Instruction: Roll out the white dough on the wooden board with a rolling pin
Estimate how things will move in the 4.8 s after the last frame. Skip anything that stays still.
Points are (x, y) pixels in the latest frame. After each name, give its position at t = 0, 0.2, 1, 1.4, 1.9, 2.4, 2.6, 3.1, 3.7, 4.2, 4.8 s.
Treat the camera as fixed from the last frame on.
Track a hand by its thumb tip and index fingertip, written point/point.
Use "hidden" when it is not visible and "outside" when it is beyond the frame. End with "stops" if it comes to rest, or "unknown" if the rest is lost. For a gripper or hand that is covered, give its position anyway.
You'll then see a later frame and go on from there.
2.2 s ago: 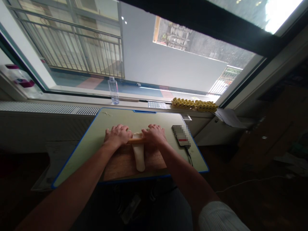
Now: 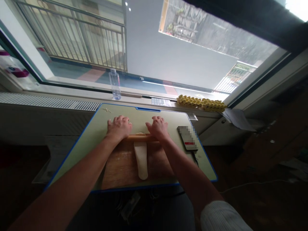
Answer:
left hand: (130, 123)/(128, 121) (130, 126)/(129, 124) (128, 136)/(128, 129) (131, 132)/(130, 128) (132, 128)/(132, 124) (133, 123)/(132, 122) (134, 123)/(132, 122) (134, 125)/(132, 122) (134, 130)/(132, 127) (133, 134)/(130, 133) (134, 132)/(131, 130)
right hand: (147, 123)/(152, 120) (148, 126)/(152, 123) (149, 135)/(153, 137) (148, 133)/(152, 131) (147, 128)/(151, 127) (147, 123)/(151, 122) (147, 123)/(152, 121) (148, 125)/(152, 124) (146, 131)/(150, 129) (147, 135)/(150, 134) (146, 133)/(151, 130)

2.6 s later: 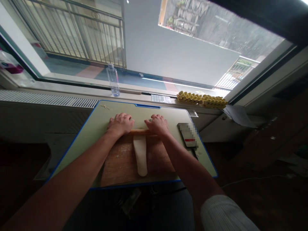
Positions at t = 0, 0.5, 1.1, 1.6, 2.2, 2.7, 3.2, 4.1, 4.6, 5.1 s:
left hand: (133, 120)/(131, 119) (133, 122)/(131, 119) (133, 127)/(131, 124) (132, 131)/(130, 130) (133, 129)/(131, 128) (133, 127)/(131, 126) (134, 126)/(131, 124) (133, 126)/(131, 123) (133, 125)/(131, 121) (134, 123)/(131, 120)
right hand: (147, 120)/(151, 118) (147, 122)/(151, 121) (146, 128)/(149, 126) (147, 132)/(150, 131) (146, 129)/(151, 127) (145, 127)/(150, 126) (146, 127)/(150, 125) (146, 126)/(150, 124) (146, 125)/(151, 123) (146, 122)/(151, 120)

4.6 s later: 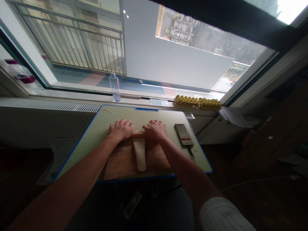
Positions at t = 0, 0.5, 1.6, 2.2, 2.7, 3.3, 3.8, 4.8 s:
left hand: (133, 126)/(131, 123) (133, 124)/(131, 122) (133, 122)/(130, 120) (133, 120)/(130, 120) (132, 121)/(130, 120) (132, 127)/(130, 125) (132, 132)/(130, 133) (134, 127)/(131, 125)
right hand: (145, 126)/(149, 124) (145, 124)/(150, 122) (145, 120)/(149, 119) (145, 119)/(149, 117) (146, 121)/(150, 119) (146, 127)/(149, 125) (146, 131)/(149, 132) (145, 127)/(149, 126)

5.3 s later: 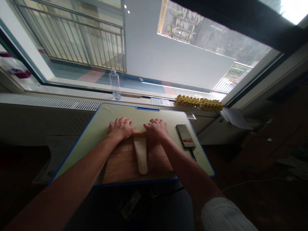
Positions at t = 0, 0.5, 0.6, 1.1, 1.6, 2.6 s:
left hand: (134, 125)/(131, 123) (134, 127)/(131, 125) (134, 127)/(131, 126) (134, 130)/(130, 131) (134, 128)/(131, 128) (135, 126)/(132, 123)
right hand: (146, 124)/(150, 123) (146, 126)/(150, 125) (146, 126)/(150, 126) (147, 130)/(151, 131) (146, 130)/(148, 130) (146, 125)/(149, 123)

